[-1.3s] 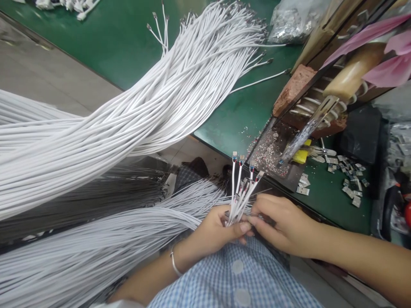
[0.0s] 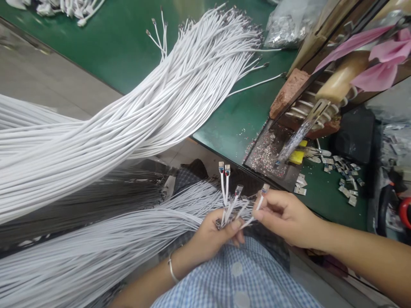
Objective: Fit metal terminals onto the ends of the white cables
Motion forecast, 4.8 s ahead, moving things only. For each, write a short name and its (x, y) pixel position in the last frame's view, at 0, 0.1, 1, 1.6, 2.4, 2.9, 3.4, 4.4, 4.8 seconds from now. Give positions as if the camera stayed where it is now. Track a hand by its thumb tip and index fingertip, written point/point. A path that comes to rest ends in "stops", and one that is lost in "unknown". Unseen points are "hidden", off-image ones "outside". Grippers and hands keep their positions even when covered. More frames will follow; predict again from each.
bunch of short white cables with metal plugs: (230, 212) (229, 211) (233, 214) (231, 212) (236, 213) (216, 196) (236, 168) (239, 160) (240, 158)
small metal terminal: hidden hidden hidden hidden hidden (252, 200) (273, 178) (278, 170) (277, 176)
left hand: (241, 224)/(242, 230) (240, 221)/(242, 227) (243, 226)/(245, 232) (241, 223)/(240, 230) (246, 226)/(245, 237) (241, 203)/(236, 211) (260, 179)/(255, 185) (265, 169)/(260, 174) (268, 165)/(260, 169)
right hand: (254, 214)/(259, 223) (255, 217)/(266, 224) (254, 207)/(260, 216) (268, 197)/(255, 221) (251, 215)/(253, 224) (289, 217)/(275, 215) (289, 194)/(289, 201) (295, 192)/(294, 200) (294, 190)/(294, 196)

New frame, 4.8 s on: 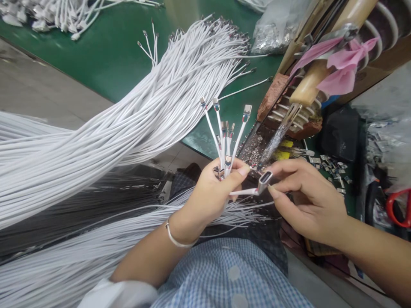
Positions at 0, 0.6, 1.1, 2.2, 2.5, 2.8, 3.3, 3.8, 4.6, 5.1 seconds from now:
bunch of short white cables with metal plugs: (225, 163) (216, 174) (212, 201) (206, 194) (210, 203) (214, 205) (220, 204) (220, 183) (225, 167) (224, 170)
thin solder wire: (266, 184) (265, 198) (316, 197) (301, 191) (249, 206) (249, 205) (253, 199) (258, 200) (264, 178) (262, 183)
small metal terminal: (260, 179) (258, 188) (308, 192) hidden hidden hidden hidden hidden hidden hidden
small metal terminal: hidden hidden hidden hidden hidden hidden (255, 209) (255, 189) (261, 171) (259, 175)
left hand: (250, 168)/(244, 172) (241, 181)/(235, 186) (226, 207)/(225, 211) (231, 205)/(228, 207) (238, 216)/(236, 219) (242, 216)/(238, 222) (246, 213)/(245, 220) (246, 192)/(246, 197) (251, 174)/(249, 180) (248, 178)/(247, 185)
right hand: (277, 191)/(275, 198) (278, 207)/(275, 215) (324, 209)/(327, 212) (311, 201)/(309, 198) (262, 218)/(262, 220) (259, 214)/(258, 215) (259, 211)/(262, 214) (277, 206)/(271, 213) (278, 188)/(279, 194) (276, 190)/(276, 196)

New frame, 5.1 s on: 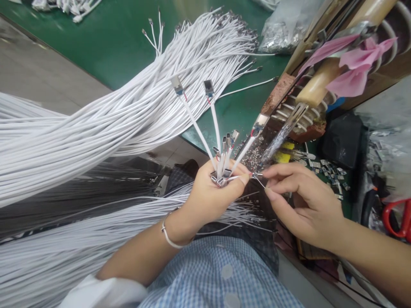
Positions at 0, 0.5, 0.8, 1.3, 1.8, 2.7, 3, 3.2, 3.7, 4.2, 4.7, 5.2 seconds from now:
bunch of short white cables with metal plugs: (222, 168) (224, 163) (223, 158) (226, 155) (225, 154) (208, 199) (216, 214) (223, 220) (217, 218) (214, 221) (224, 225) (221, 224)
thin solder wire: (261, 183) (261, 185) (260, 180) (263, 178) (262, 179) (241, 226) (242, 216) (242, 210) (242, 196) (242, 196) (243, 196) (245, 195)
small metal terminal: (258, 175) (259, 174) (258, 172) (260, 169) (259, 169) (242, 216) hidden hidden hidden hidden hidden hidden
left hand: (247, 177)/(245, 185) (247, 174)/(246, 180) (246, 172)/(245, 176) (250, 168)/(248, 174) (249, 169)/(247, 175) (227, 205)/(232, 214) (229, 219)/(237, 231) (230, 230)/(239, 243) (226, 228)/(232, 241) (228, 228)/(226, 237) (235, 232)/(240, 247) (231, 229)/(242, 239)
right hand: (274, 192)/(274, 198) (273, 195)/(272, 202) (274, 191)/(271, 197) (276, 187)/(273, 194) (277, 187)/(272, 196) (259, 230)/(254, 242) (250, 228)/(247, 236) (248, 218)/(238, 208) (247, 212)/(253, 224) (246, 213)/(250, 224) (241, 224)/(235, 223) (243, 218)/(243, 231)

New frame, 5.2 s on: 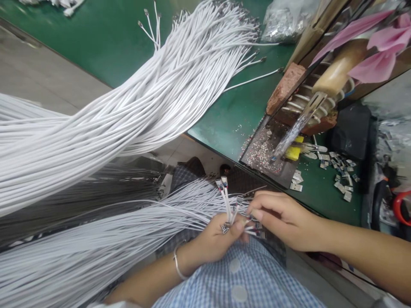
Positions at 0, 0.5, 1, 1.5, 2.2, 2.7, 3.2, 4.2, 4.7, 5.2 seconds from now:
bunch of short white cables with metal plugs: (232, 220) (240, 221) (236, 223) (241, 225) (246, 231) (245, 230) (242, 227) (243, 218) (239, 214) (241, 229)
left hand: (243, 224)/(254, 234) (247, 231)/(257, 246) (246, 226)/(249, 239) (249, 229)/(253, 244) (257, 237)/(256, 252) (254, 238)/(250, 250) (233, 204)/(239, 204) (248, 228)/(251, 219) (234, 223)/(232, 233) (232, 234)/(228, 242)
right hand: (256, 213)/(256, 225) (256, 210)/(262, 221) (256, 214)/(258, 223) (254, 216)/(256, 217) (256, 217)/(255, 220) (257, 212)/(264, 221) (268, 243)/(271, 243) (255, 221)/(251, 220) (259, 211)/(255, 209) (273, 234)/(250, 210)

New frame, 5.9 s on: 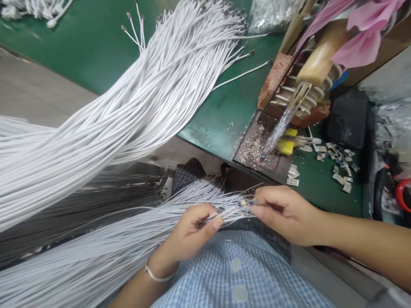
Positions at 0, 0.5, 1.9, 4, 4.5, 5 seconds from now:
bunch of short white cables with metal plugs: (229, 214) (228, 214) (240, 223) hidden hidden hidden
left hand: (220, 220)/(215, 233) (219, 220)/(215, 232) (235, 227)/(240, 231) unknown
right hand: (253, 210)/(265, 221) (254, 212)/(262, 217) (252, 223)/(258, 229) (255, 249)/(273, 229) (253, 246)/(269, 229) (254, 239)/(253, 236)

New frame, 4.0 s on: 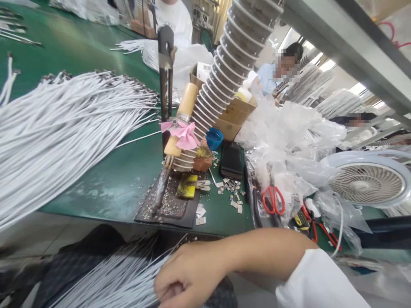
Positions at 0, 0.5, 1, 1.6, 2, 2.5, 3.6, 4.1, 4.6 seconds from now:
thin solder wire: hidden hidden hidden outside outside (147, 305) outside outside outside
right hand: outside/(180, 301) outside/(177, 303) outside outside (160, 304)/outside (160, 303)/outside (158, 306)/outside (162, 295)/outside outside

